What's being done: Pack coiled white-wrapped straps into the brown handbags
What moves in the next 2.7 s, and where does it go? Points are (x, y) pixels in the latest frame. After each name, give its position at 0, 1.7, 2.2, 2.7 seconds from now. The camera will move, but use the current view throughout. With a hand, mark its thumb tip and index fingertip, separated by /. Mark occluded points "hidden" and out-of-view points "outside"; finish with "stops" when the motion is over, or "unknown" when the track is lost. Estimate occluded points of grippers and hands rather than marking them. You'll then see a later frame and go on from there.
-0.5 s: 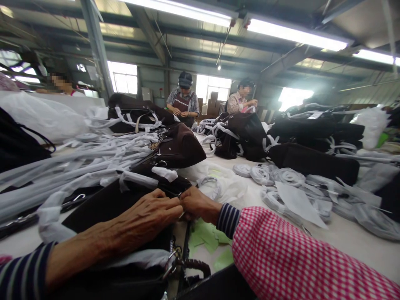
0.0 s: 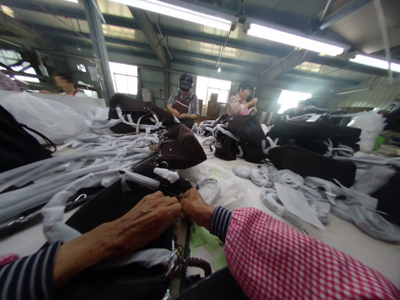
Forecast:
dark brown handbag with white-wrapped handles: (118, 232) hidden hidden (142, 207)
coiled white-wrapped strap: (277, 203) (277, 203) (278, 202) (265, 210)
right hand: (180, 208)/(180, 209) (203, 230)/(190, 214) (290, 217)/(285, 204) (275, 225)/(272, 219)

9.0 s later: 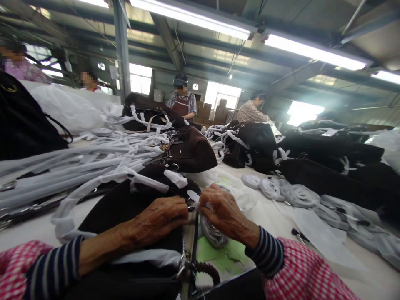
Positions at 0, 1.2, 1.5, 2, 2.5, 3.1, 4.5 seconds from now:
coiled white-wrapped strap: (214, 229) (221, 205) (219, 204) (218, 203) (215, 207) (213, 206) (212, 214)
left hand: (187, 217)/(182, 224) (187, 220)/(185, 224) (187, 221)/(185, 224) (186, 213)/(180, 220) (186, 214)/(178, 221) (185, 213)/(178, 220) (184, 216)/(174, 221)
right hand: (206, 209)/(203, 212) (194, 213)/(193, 216) (194, 216)/(191, 205) (196, 223)/(197, 224) (197, 230)/(195, 234) (195, 231)/(196, 239) (190, 229)/(182, 227)

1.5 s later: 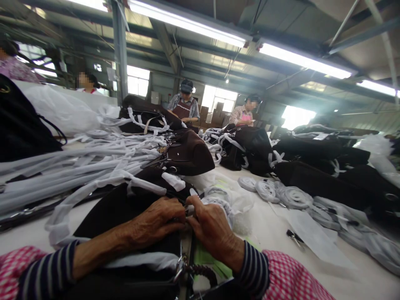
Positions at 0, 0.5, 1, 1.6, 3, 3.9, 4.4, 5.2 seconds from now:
dark brown handbag with white-wrapped handles: (125, 229) (126, 231) (125, 237) (126, 237) (125, 234) (125, 234) (125, 236) (124, 240)
coiled white-wrapped strap: (217, 207) (215, 206) (213, 209) (211, 209) (210, 217) (212, 217) (214, 215) (212, 212)
left hand: (184, 224)/(183, 227) (184, 216)/(178, 223) (184, 217)/(176, 224) (183, 216)/(176, 223) (182, 219)/(172, 224) (178, 224)/(181, 223) (179, 228)/(183, 228) (181, 229)/(182, 231)
right hand: (192, 219)/(189, 208) (194, 226)/(194, 227) (195, 233)/(193, 237) (193, 234)/(194, 242) (188, 233)/(180, 231) (185, 230)/(178, 222) (190, 228)/(188, 230) (188, 235)/(183, 233)

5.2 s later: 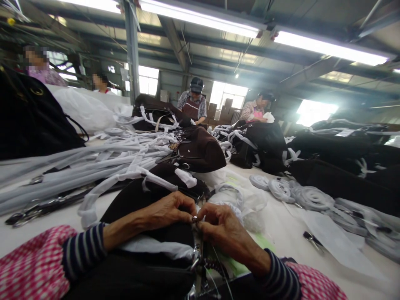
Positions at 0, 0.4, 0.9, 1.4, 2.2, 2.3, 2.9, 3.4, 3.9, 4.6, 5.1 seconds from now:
coiled white-wrapped strap: (225, 208) (225, 208) (225, 213) (224, 221) (227, 219) (227, 219) (227, 216) (227, 211) (226, 213) (226, 218) (224, 223)
left hand: (195, 223)/(195, 225) (196, 217)/(195, 221) (198, 220)/(195, 225) (196, 215)/(188, 223) (193, 224)/(187, 222) (193, 223)/(187, 221) (193, 220)/(188, 221) (195, 218)/(196, 217) (192, 216)/(196, 215) (193, 220)/(195, 219) (197, 220)/(194, 218)
right hand: (201, 229)/(197, 227) (209, 241)/(201, 240) (210, 235)/(201, 228) (202, 232)/(200, 234) (203, 232)/(202, 237) (202, 230)/(202, 236) (204, 232)/(203, 237) (208, 235)/(208, 241) (206, 233)/(208, 238) (196, 224)/(199, 230) (195, 227)/(192, 225)

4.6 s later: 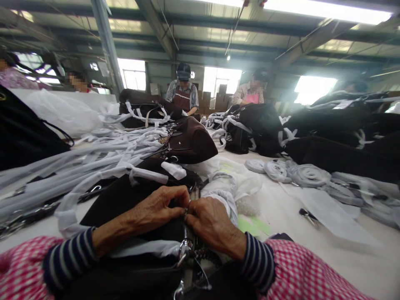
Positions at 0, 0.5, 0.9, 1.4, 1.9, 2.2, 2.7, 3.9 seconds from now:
dark brown handbag with white-wrapped handles: (130, 227) (128, 226) (128, 226) (131, 220) (150, 212) (125, 235) (127, 231) (129, 227)
coiled white-wrapped strap: (219, 205) (217, 210) (217, 209) (217, 208) (221, 202) (212, 219) (218, 220) (214, 216)
left hand: (183, 212)/(185, 211) (186, 211)/(184, 210) (180, 211)/(185, 211) (171, 215)/(177, 215) (188, 209)/(182, 211) (189, 217)/(190, 218) (185, 224)/(187, 224) (190, 208)/(193, 207)
right hand: (188, 215)/(192, 220) (188, 218)/(185, 216) (191, 218)/(190, 214) (189, 222)/(188, 215) (197, 199)/(195, 205) (205, 183)/(201, 195) (214, 180)/(212, 188) (195, 198)/(201, 205)

